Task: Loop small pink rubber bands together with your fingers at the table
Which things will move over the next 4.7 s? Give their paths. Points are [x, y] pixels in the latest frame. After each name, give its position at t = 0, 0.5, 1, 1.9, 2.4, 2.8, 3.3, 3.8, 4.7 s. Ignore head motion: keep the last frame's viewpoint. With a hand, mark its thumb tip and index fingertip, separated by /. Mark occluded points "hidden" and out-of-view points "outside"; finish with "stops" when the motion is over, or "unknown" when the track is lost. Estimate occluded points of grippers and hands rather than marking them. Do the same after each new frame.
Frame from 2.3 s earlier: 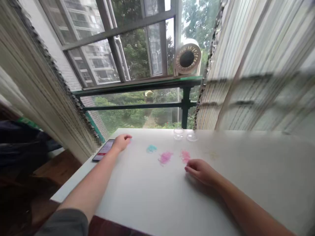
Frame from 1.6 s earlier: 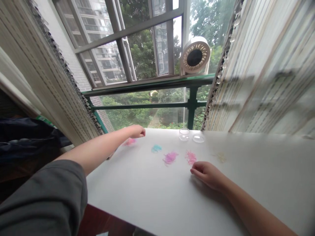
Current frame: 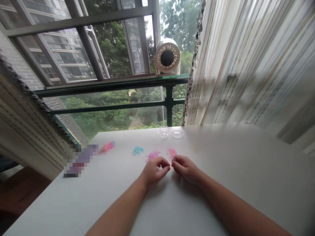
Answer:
right hand: [171, 164]/[175, 169] [172, 163]/[175, 167] [171, 164]/[174, 167] [171, 165]/[174, 168] [172, 164]/[175, 167] [172, 165]/[175, 167] [177, 160]/[175, 161] [171, 170]/[173, 169] [171, 168]/[172, 168]

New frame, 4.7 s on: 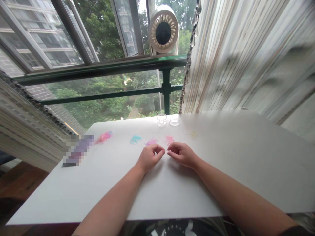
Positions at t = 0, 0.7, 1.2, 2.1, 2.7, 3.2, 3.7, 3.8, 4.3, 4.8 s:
small pink rubber band: [166, 151] [176, 143] hidden hidden hidden hidden hidden hidden hidden hidden
small pink rubber band: hidden hidden hidden hidden [115, 147] [166, 144] [168, 154] stops
left hand: [164, 152]/[164, 152] [158, 147]/[158, 148] [125, 133]/[128, 133] [107, 154]/[99, 152] [114, 149]/[113, 144] [165, 145]/[166, 143] [167, 154]/[168, 154] [168, 155]/[169, 155] [166, 154]/[166, 152] [166, 155]/[167, 153]
right hand: [168, 153]/[169, 154] [179, 143]/[177, 143] [179, 143]/[182, 147] [171, 159]/[182, 160] [170, 159]/[181, 160] [170, 159]/[179, 161] [169, 154]/[171, 157] stops

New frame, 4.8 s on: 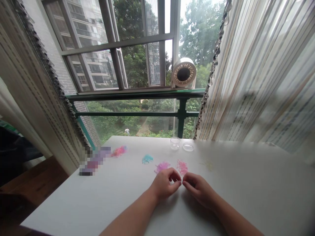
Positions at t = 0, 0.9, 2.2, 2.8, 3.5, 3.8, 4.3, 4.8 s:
right hand: [183, 183]/[186, 187] [183, 183]/[186, 188] [185, 185]/[187, 188] [184, 185]/[182, 181] [185, 184]/[185, 186] stops

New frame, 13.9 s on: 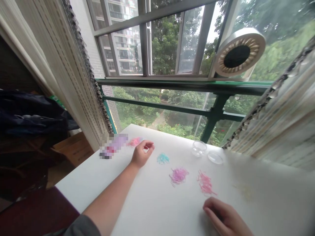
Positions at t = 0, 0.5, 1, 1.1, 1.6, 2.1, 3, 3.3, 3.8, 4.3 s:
small pink rubber band: [153, 147] [208, 189] [209, 203] [208, 204] [206, 200] [207, 200] [206, 201] [207, 201] [208, 204] [208, 204]
left hand: [154, 147]/[153, 144] [205, 192]/[208, 193] [206, 206]/[209, 206] [205, 206]/[208, 205] [200, 200]/[205, 199] [201, 201]/[205, 201] [206, 204]/[204, 202] [206, 203]/[203, 203] [208, 207]/[203, 206] [206, 204]/[202, 204]
right hand: [205, 210]/[208, 219] [214, 204]/[205, 186] [210, 204]/[208, 207] [209, 204]/[209, 208] [209, 202]/[210, 207] [208, 205]/[210, 209] [206, 202]/[211, 213] [207, 203]/[209, 207] [209, 206]/[212, 211] [208, 209]/[213, 213]

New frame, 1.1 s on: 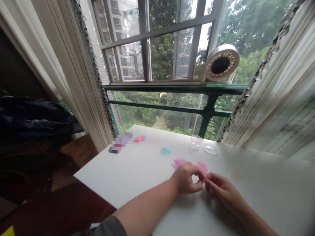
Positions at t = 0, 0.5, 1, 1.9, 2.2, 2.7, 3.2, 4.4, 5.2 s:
left hand: [202, 182]/[204, 181] [197, 178]/[201, 177] [198, 179]/[201, 179] [202, 181]/[201, 181] [202, 180]/[200, 181] [203, 183]/[200, 183] [202, 181]/[199, 182] [200, 183]/[200, 182] [170, 159]/[171, 159]

